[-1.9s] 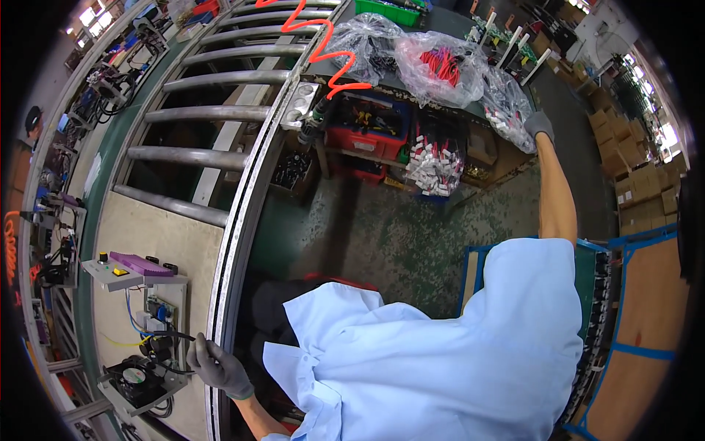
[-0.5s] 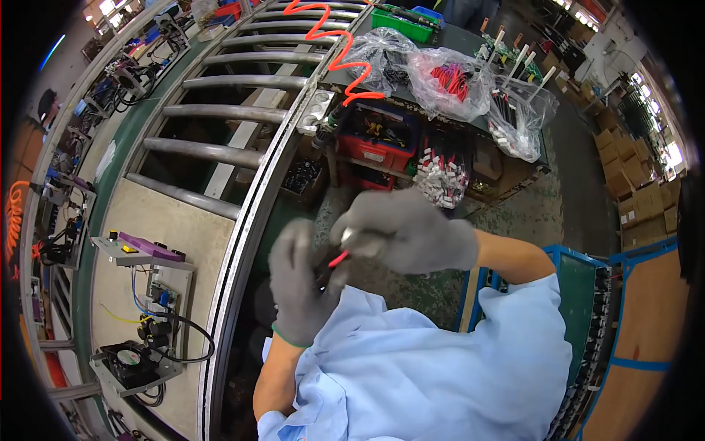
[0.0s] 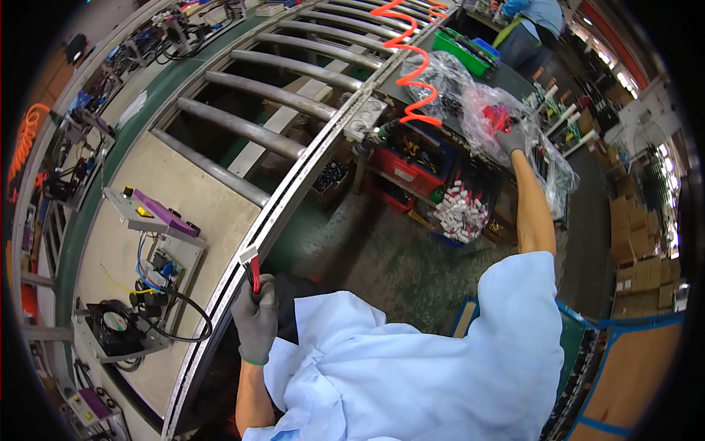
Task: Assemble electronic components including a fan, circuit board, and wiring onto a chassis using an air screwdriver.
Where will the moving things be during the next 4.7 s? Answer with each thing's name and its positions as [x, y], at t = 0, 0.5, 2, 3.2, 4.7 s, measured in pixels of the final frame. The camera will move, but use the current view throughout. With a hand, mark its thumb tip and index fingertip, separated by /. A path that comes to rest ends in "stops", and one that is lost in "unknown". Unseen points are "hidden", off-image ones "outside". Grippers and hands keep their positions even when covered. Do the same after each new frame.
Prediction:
red and black wire harness with white connectors: [256, 281] [241, 290] [255, 305] [178, 310] [159, 287]
left hand: [269, 288]/[271, 282] [258, 290]/[259, 283] [250, 301]/[237, 277] [183, 310]/[194, 309] [163, 291]/[149, 277]
right hand: [497, 130]/[506, 128] [521, 101]/[517, 97] [265, 294]/[255, 290] [181, 266]/[175, 263] [150, 253]/[161, 266]

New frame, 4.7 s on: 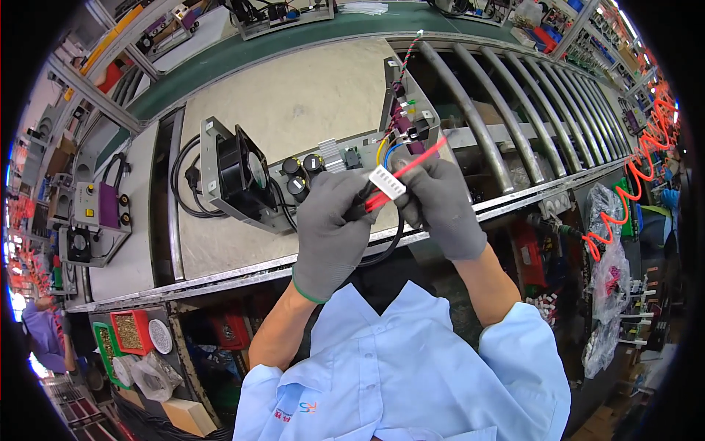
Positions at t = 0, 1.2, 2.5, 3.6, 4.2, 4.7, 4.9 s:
grey chassis with fan and circuit board: [325, 171] [322, 172] [312, 154] [319, 172] stops
red and black wire harness with white connectors: [372, 198] [378, 140] [329, 162] [394, 139] [380, 121] [396, 131] [404, 128]
short red wire: [419, 160] [397, 111] [368, 147] hidden hidden hidden hidden
left hand: [369, 205]/[371, 181] [397, 151]/[389, 148] [356, 165]/[362, 147] [386, 150]/[380, 141] [372, 134]/[364, 132] [389, 147]/[385, 136] [393, 142]/[387, 134]
right hand: [398, 165]/[391, 183] [426, 163]/[435, 129] [405, 152]/[409, 142] [419, 160]/[426, 148] [424, 163]/[428, 152] stops

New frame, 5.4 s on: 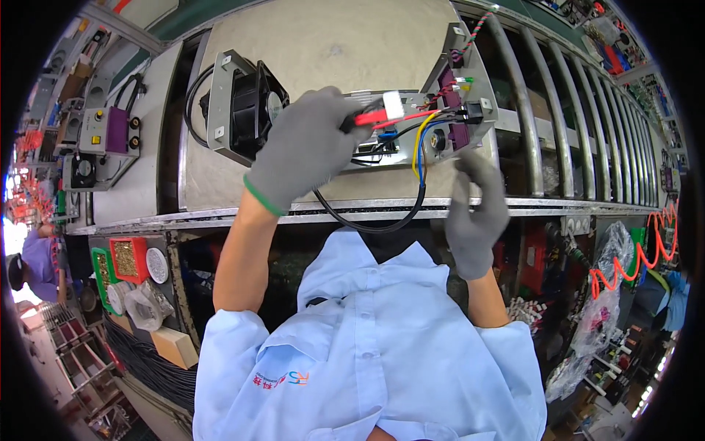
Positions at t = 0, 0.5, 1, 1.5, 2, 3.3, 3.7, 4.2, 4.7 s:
grey chassis with fan and circuit board: [352, 127] [352, 127] [351, 127] [372, 126] [376, 128] [371, 132] [367, 131] [354, 121] [354, 121]
red and black wire harness with white connectors: [366, 118] [344, 85] [375, 95] [375, 98] [372, 99] [360, 98] [370, 97] [368, 154] [565, 65]
short red wire: [410, 116] [388, 92] [415, 97] [446, 111] [444, 119] [420, 118] [429, 117] [418, 104] [418, 104]
left hand: [370, 129]/[365, 118] [362, 99]/[353, 100] [387, 107]/[385, 107] [387, 106]/[384, 108] [385, 109]/[384, 108] [378, 107]/[377, 106] [378, 106]/[375, 106] [402, 161]/[399, 175] [329, 198]/[325, 180]
right hand: [460, 173]/[465, 150] [399, 148]/[397, 131] [398, 125]/[400, 121] [420, 116]/[420, 108] [414, 121]/[416, 117] [400, 128]/[404, 121] [400, 127]/[405, 129] [475, 179]/[472, 150] outside

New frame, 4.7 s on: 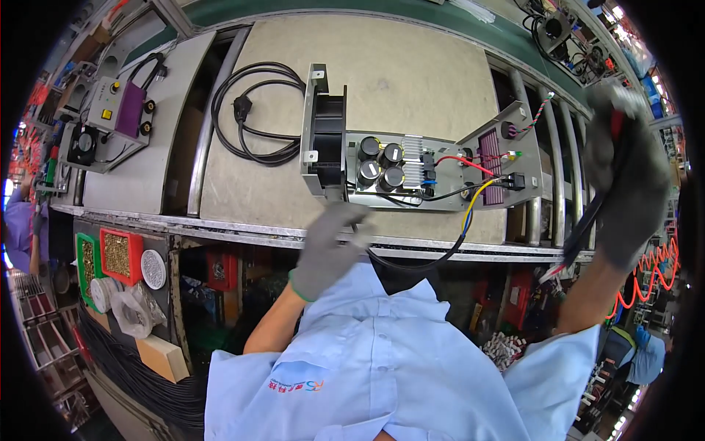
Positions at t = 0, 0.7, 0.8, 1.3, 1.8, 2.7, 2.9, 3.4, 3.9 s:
red and black wire harness with white connectors: [606, 182] [406, 75] [404, 78] [399, 82] [420, 96] [432, 94] [415, 84] [430, 87] [433, 88]
left hand: [368, 234]/[366, 215] [302, 230]/[299, 218] [303, 229]/[300, 217] [307, 226]/[301, 213] [310, 220]/[303, 207] [307, 208]/[303, 199] [306, 211]/[300, 198] [304, 207]/[299, 196] [309, 203]/[302, 195]
right hand: [627, 114]/[591, 89] [394, 133]/[393, 133] [392, 138]/[391, 136] [386, 144]/[388, 142] [399, 151]/[396, 150] [404, 144]/[400, 140] stops

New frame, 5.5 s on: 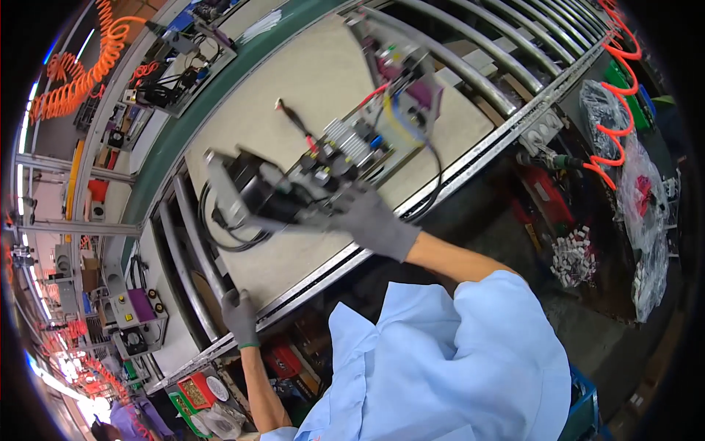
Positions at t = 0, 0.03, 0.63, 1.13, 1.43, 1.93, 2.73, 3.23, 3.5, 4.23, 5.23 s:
grey chassis with fan and circuit board: [336, 154] [349, 142] outside stops
beige pallet board: [325, 149] [334, 142] [549, 0] stops
grey chassis with fan and purple panel: [137, 320] [137, 320] [137, 320] [137, 320] [137, 320] [137, 320] [137, 320] [294, 140] [281, 176] [281, 223] [285, 223]
pale grey pallet board: [165, 314] [165, 314] [165, 314] [164, 312] [165, 310] [171, 303] [277, 206] [288, 185] stops
left hand: [239, 293]/[231, 295] [248, 287]/[239, 287] [388, 216]/[384, 200] [188, 313]/[178, 323] [179, 310]/[175, 310] [190, 308]/[187, 305] [345, 223]/[317, 203] [271, 233]/[245, 230] [247, 227]/[233, 223] [215, 254]/[215, 249] [235, 260]/[233, 252]
right hand: [338, 228]/[319, 224] [353, 214]/[336, 210] [434, 162]/[432, 147] [422, 168]/[421, 153] [406, 186]/[404, 172] [403, 184]/[400, 172] [370, 172]/[371, 145] [344, 112]/[348, 103] [345, 151]/[349, 134] [316, 157]/[351, 152] [308, 126]/[304, 105]

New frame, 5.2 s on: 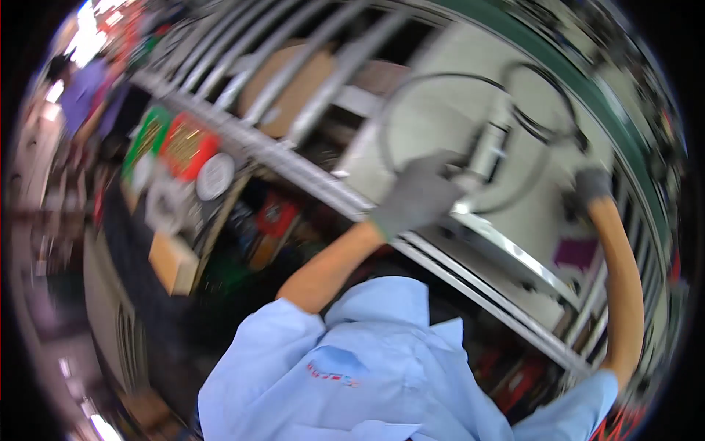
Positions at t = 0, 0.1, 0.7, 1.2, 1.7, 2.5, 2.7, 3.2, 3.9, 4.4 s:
grey chassis with fan and purple panel: [523, 237] [511, 233] [524, 210] [513, 212] stops
yellow insulating sheet: hidden hidden hidden [174, 256] [174, 256] [395, 120] [552, 189] [548, 206] [536, 207] [536, 207]
left hand: [467, 182]/[456, 159] [461, 182]/[449, 158] [184, 246]/[161, 234] [184, 270]/[166, 252] [177, 264]/[163, 251] [295, 118]/[297, 94] [521, 159]/[526, 141] [535, 183]/[538, 146] [169, 209]/[168, 206] [176, 218]/[173, 213]
right hand: [568, 197]/[582, 187] [565, 186]/[577, 162] [514, 230]/[529, 205] outside outside/[368, 440] [486, 326]/[490, 307] [529, 301]/[533, 290] [537, 291]/[541, 284] [541, 290]/[549, 284] [549, 300]/[555, 290]

